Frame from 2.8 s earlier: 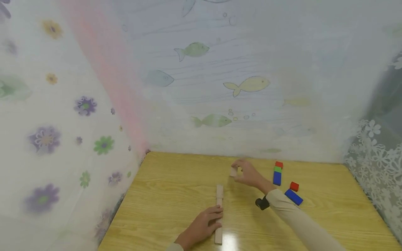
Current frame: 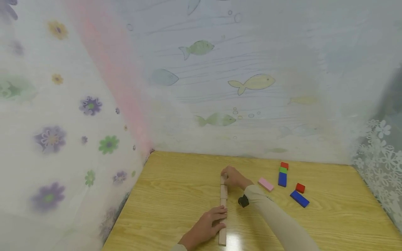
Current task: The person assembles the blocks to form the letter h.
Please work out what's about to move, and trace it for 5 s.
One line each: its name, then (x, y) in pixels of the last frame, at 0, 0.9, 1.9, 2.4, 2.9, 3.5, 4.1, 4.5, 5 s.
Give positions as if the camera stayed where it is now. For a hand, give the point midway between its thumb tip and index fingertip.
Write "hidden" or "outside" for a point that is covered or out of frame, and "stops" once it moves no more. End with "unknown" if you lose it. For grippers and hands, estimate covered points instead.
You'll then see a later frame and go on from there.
blue rectangular block: (300, 199) (300, 199) (300, 199) (300, 199) (300, 199) (300, 199) (299, 201) (298, 203) (296, 207)
right hand: (222, 179) (223, 177) (240, 173) (256, 177) (277, 186) (289, 195) (299, 200) (296, 202) (292, 207)

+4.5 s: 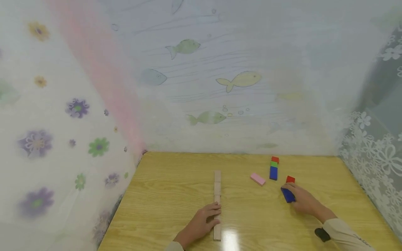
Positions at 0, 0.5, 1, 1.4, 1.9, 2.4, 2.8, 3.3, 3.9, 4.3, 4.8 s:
blue rectangular block: (288, 195) (286, 198) (282, 200) (277, 202) (269, 206) (263, 212) (257, 217) (251, 225) (247, 230) stops
right hand: (287, 194) (283, 199) (277, 200) (273, 202) (265, 206) (259, 213) (253, 218) (247, 225) (244, 230) stops

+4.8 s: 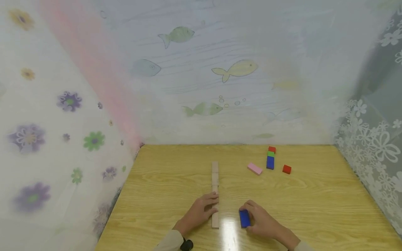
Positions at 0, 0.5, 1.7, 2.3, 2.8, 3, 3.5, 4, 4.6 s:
right hand: (241, 218) (241, 220) (243, 216) (253, 199) (260, 187) (263, 182) (265, 171) (266, 166) (265, 164)

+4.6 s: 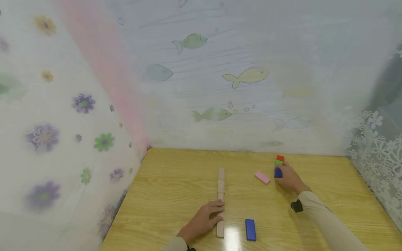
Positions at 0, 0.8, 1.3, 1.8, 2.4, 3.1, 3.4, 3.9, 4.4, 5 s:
blue rectangular block: (278, 173) (278, 173) (277, 176) (275, 176) (272, 180) (264, 186) (261, 188) (256, 196) (252, 203) (251, 208)
right hand: (273, 173) (273, 174) (273, 176) (271, 176) (268, 180) (260, 186) (257, 189) (252, 197) (248, 204) (247, 210)

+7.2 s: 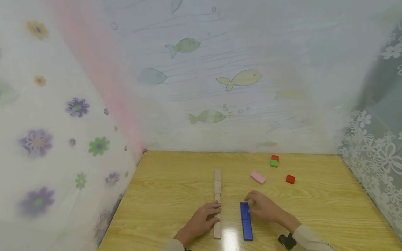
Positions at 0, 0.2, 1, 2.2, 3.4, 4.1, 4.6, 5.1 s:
pink rectangular block: (258, 177) (258, 177) (258, 177) (258, 178) (245, 178) (235, 186) (231, 188) (230, 189)
right hand: (245, 205) (248, 200) (256, 184) (259, 179) (246, 179) (235, 187) (232, 188) (230, 190)

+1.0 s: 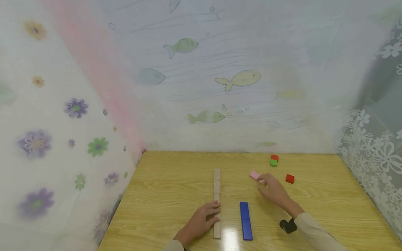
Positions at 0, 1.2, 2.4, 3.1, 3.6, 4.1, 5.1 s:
pink rectangular block: (256, 176) (257, 177) (245, 178) (234, 185) (231, 188) (229, 189) (227, 190)
right hand: (256, 184) (258, 179) (245, 179) (235, 186) (231, 188) (229, 190) (228, 191)

